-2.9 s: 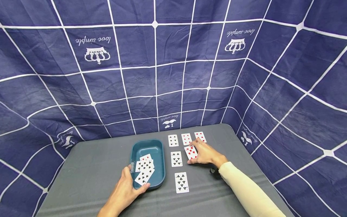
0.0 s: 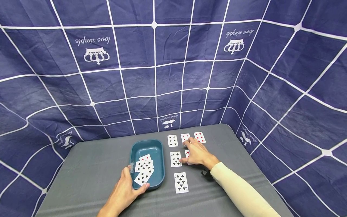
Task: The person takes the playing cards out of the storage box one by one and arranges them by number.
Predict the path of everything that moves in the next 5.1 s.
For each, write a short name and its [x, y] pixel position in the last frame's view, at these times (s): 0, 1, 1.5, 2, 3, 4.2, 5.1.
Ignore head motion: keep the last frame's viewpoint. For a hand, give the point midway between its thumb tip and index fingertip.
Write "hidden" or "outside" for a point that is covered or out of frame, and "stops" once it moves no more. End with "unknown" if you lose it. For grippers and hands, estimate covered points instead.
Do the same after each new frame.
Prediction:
eight of spades card: [144, 166] [144, 166] [144, 166] [144, 166] [142, 167] [144, 163] [147, 156]
right hand: [179, 154] [149, 155] [138, 161] [136, 167] [138, 171] [139, 166] [141, 160]

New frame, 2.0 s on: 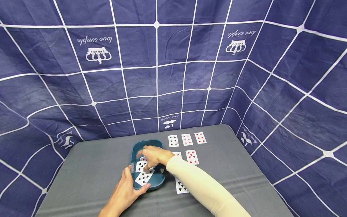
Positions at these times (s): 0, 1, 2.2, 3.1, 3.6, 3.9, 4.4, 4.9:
eight of spades card: [143, 166] [143, 167] [145, 163] [148, 156] [153, 153] [158, 153] [166, 152] [176, 151]
right hand: [137, 167] [139, 171] [139, 166] [142, 160] [147, 158] [152, 157] [160, 156] [169, 155]

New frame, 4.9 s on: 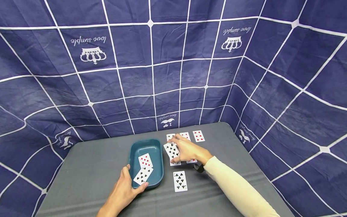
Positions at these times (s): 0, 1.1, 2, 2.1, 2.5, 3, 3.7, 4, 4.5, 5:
eight of spades card: [172, 150] [187, 161] [191, 176] [191, 178] [192, 183] [194, 184] [193, 186] [192, 184] [186, 184] [186, 184]
right hand: [167, 154] [184, 162] [190, 173] [190, 174] [191, 178] [191, 181] [191, 181] [190, 179] [186, 174] [175, 167]

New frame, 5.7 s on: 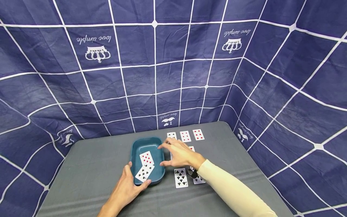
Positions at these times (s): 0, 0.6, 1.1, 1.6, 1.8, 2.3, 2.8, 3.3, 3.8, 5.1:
seven of spades card: [145, 172] [145, 172] [145, 172] [145, 172] [143, 173] [144, 172] [144, 172] [143, 165] [147, 158] [164, 147]
right hand: [156, 159] [144, 164] [139, 172] [140, 176] [140, 176] [142, 176] [143, 174] [139, 167] [139, 160] [159, 151]

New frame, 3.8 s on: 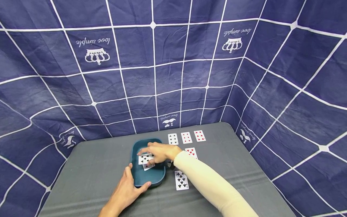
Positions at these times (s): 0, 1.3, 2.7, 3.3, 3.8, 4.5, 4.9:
seven of spades card: [146, 159] [164, 148] [185, 149] [197, 150] [206, 152] stops
right hand: [139, 162] [159, 152] [181, 153] [193, 152] [201, 155] stops

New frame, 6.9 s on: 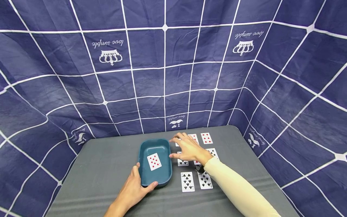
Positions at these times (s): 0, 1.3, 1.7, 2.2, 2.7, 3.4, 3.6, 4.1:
right hand: [167, 151] [147, 162] [148, 166] [149, 167] [149, 167] [149, 167] [148, 166] [149, 163]

